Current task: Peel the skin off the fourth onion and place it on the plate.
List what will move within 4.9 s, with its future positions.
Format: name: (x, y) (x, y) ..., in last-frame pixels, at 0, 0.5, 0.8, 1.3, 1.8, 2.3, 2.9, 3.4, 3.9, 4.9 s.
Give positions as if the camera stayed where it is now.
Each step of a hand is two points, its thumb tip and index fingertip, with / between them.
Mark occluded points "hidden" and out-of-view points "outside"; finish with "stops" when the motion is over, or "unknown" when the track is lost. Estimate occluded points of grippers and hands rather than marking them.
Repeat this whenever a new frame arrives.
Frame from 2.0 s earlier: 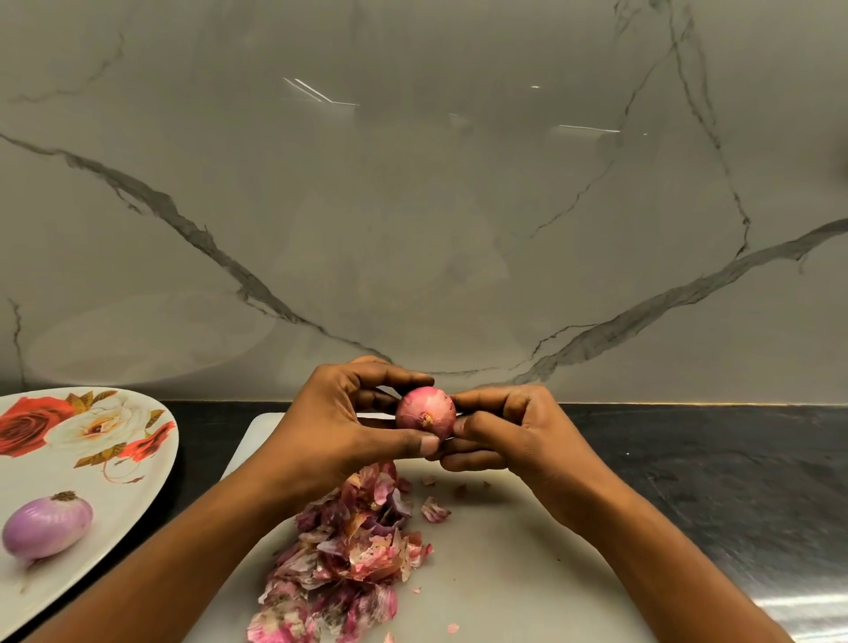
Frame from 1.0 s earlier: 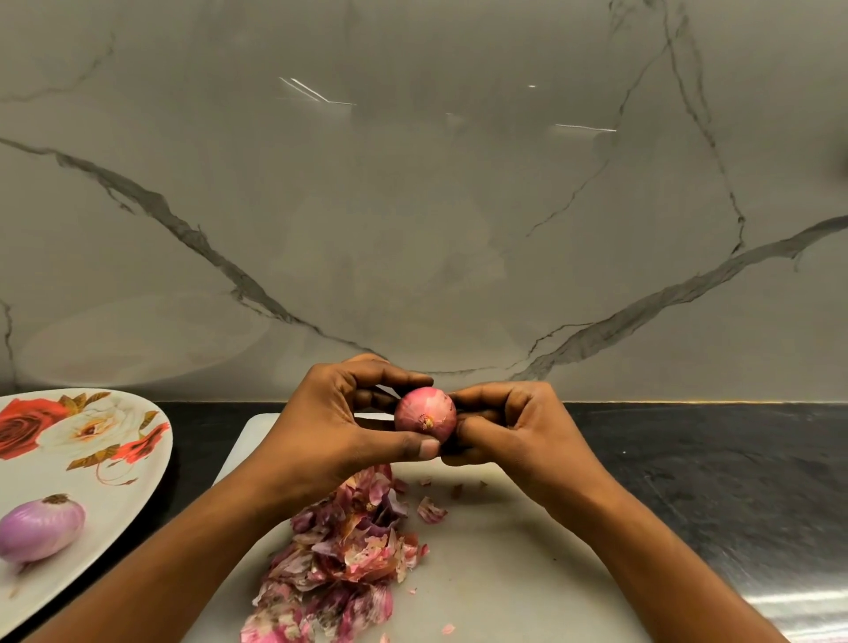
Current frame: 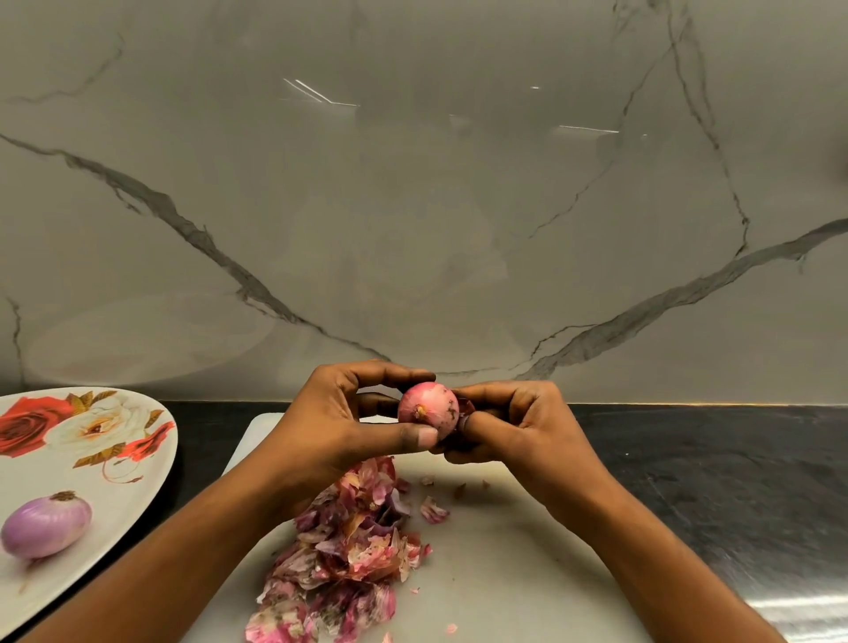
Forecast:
small pink onion: (428, 410) (413, 412) (410, 402) (421, 407) (425, 406) (417, 392) (428, 401) (423, 394) stops
left hand: (427, 444)/(429, 383) (428, 440)/(431, 392) (422, 433)/(421, 381) (410, 393)/(426, 380) (409, 396)/(428, 377) (399, 383)/(422, 366) (411, 395)/(417, 381) (411, 397)/(423, 362) (421, 412)/(431, 365) (401, 393)/(421, 369)
right hand: (462, 420)/(438, 402) (458, 412)/(449, 402) (459, 416)/(452, 396) (447, 422)/(437, 387) (465, 405)/(453, 392) (473, 402)/(462, 398) (455, 422)/(445, 400) (445, 414)/(437, 425) (449, 416)/(438, 421) (461, 412)/(458, 407)

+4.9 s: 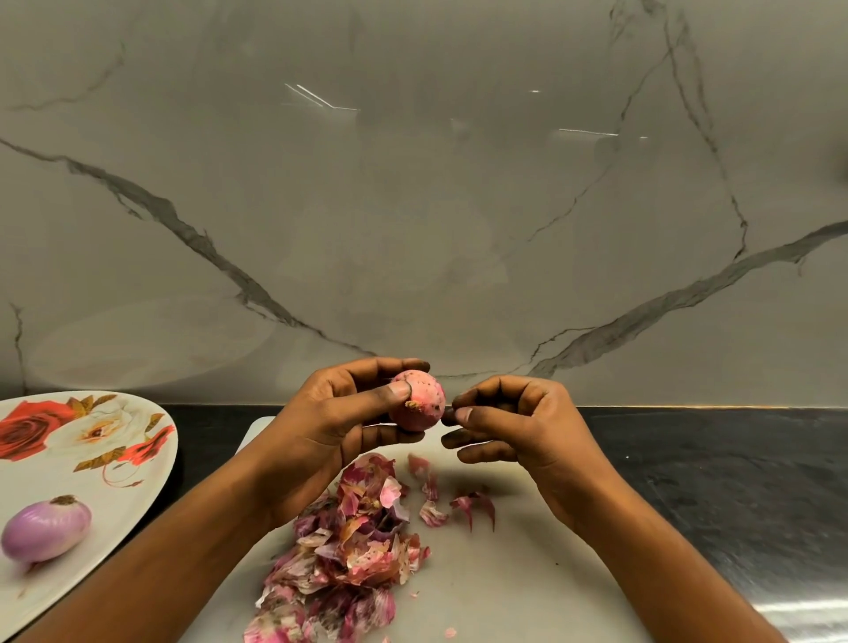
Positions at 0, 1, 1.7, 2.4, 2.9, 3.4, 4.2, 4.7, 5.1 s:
small pink onion: (416, 399) (419, 408) (413, 403) (412, 395) (428, 400) (431, 399) (427, 402) (422, 402) (429, 510)
left hand: (400, 397)/(420, 373) (396, 394)/(433, 378) (393, 394)/(422, 365) (399, 386)/(420, 361) (408, 401)/(421, 367) (408, 397)/(424, 362) (412, 394)/(429, 363) (400, 373)/(434, 367) (412, 394)/(436, 392)
right hand: (460, 416)/(458, 411) (472, 411)/(457, 406) (466, 396)/(448, 407) (460, 415)/(456, 409) (444, 414)/(436, 395) (450, 422)/(445, 390) (440, 436)/(435, 393) (445, 439)/(434, 399) (455, 423)/(426, 402)

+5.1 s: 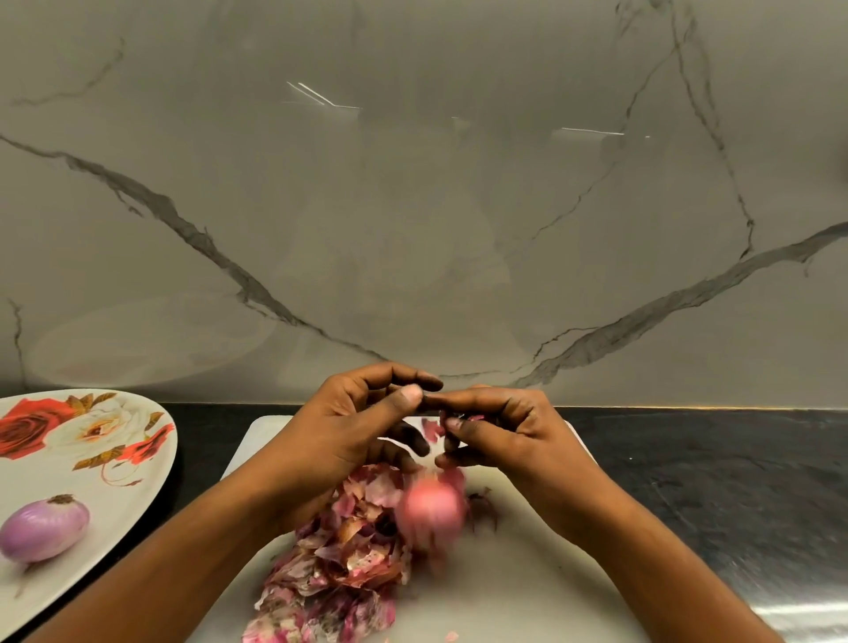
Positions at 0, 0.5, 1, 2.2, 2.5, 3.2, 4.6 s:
small pink onion: (431, 512) (431, 512) (435, 550) (449, 423) (455, 417) (464, 394) (422, 415)
left hand: (414, 394)/(437, 392) (431, 436)/(427, 443) (430, 612)/(472, 520) (412, 435)/(445, 393) (418, 423)/(423, 404) (429, 475)/(424, 454) (426, 452)/(431, 384)
right hand: (456, 423)/(428, 402) (470, 456)/(434, 434) (489, 440)/(442, 424) (457, 429)/(434, 402) (465, 418)/(435, 382) (484, 385)/(457, 383) (456, 419)/(449, 404)

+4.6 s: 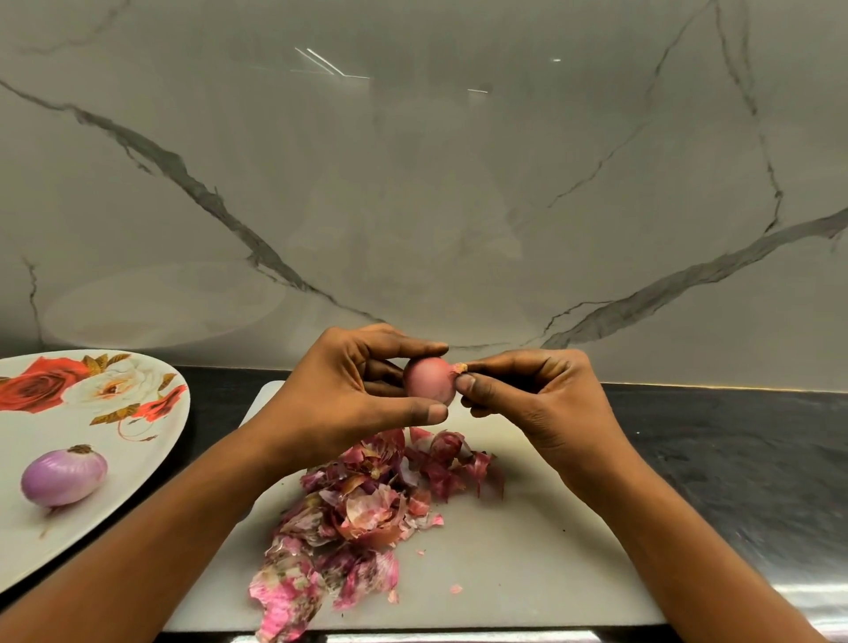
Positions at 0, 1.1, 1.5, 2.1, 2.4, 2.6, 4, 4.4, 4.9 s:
small pink onion: (431, 382) (422, 360) (433, 377) (436, 383) (437, 379) (437, 376) (438, 376) (437, 368) (433, 364)
left hand: (435, 415)/(441, 349) (404, 363)/(431, 341) (425, 368)/(448, 348) (423, 381)/(448, 348) (426, 373)/(451, 347) (422, 370)/(451, 346) (419, 382)/(444, 343) (417, 375)/(444, 337) (424, 385)/(434, 331)
right hand: (466, 384)/(459, 369) (471, 381)/(469, 366) (467, 375)/(461, 354) (465, 379)/(463, 362) (465, 371)/(460, 368) (466, 366)/(460, 371) (467, 375)/(450, 376) (475, 392)/(455, 362) (468, 375)/(463, 376)

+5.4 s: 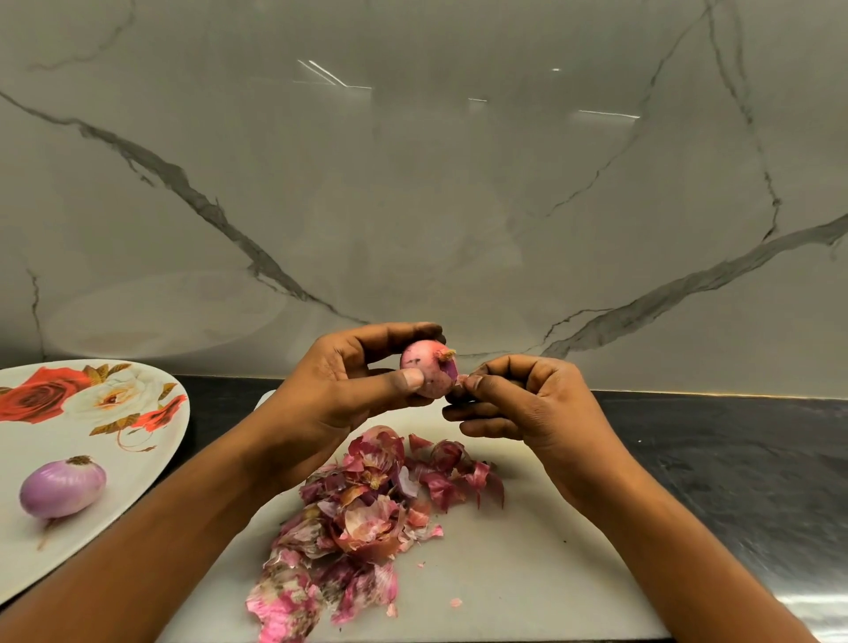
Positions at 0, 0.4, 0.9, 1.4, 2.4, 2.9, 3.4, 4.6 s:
small pink onion: (428, 369) (420, 363) (430, 378) (432, 390) (429, 381) (425, 383) (429, 384) (433, 388)
left hand: (416, 383)/(431, 337) (412, 372)/(430, 336) (425, 409)/(435, 346) (423, 418)/(441, 360) (425, 415)/(433, 351) (438, 428)/(430, 355) (442, 427)/(432, 356) (423, 402)/(439, 356)
right hand: (472, 382)/(464, 389) (469, 403)/(468, 390) (465, 392)/(453, 367) (474, 398)/(457, 384) (470, 378)/(458, 376) (462, 398)/(457, 392) (469, 398)/(463, 400) (468, 382)/(462, 371)

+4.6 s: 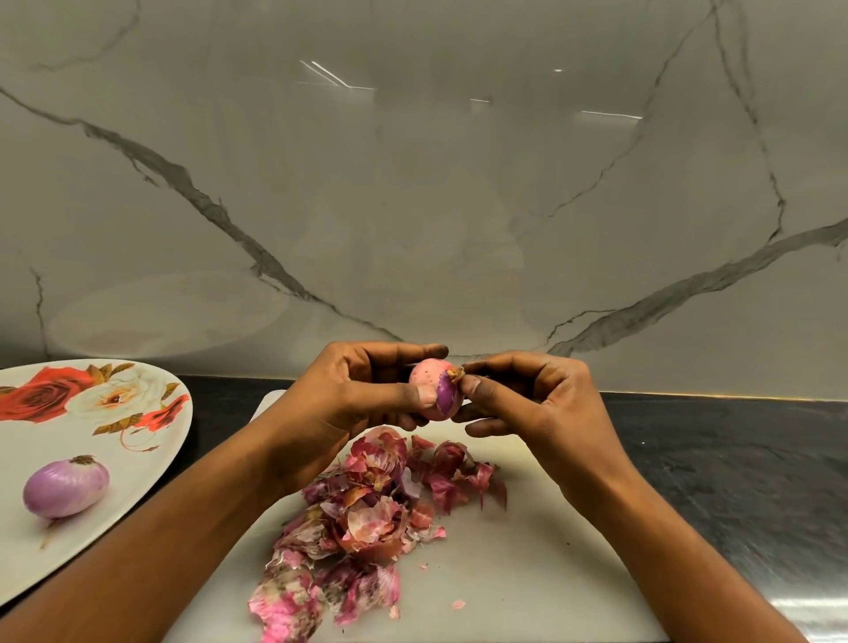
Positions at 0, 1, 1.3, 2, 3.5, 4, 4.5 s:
left hand: (426, 403)/(442, 356) (422, 405)/(439, 361) (424, 398)/(440, 360) (419, 389)/(438, 355) (426, 413)/(436, 355) (427, 412)/(426, 348) (429, 410)/(429, 351)
right hand: (471, 383)/(465, 371) (487, 380)/(468, 371) (461, 394)/(456, 363) (477, 387)/(472, 377) (463, 401)/(457, 367) (466, 394)/(462, 387) (474, 395)/(469, 399)

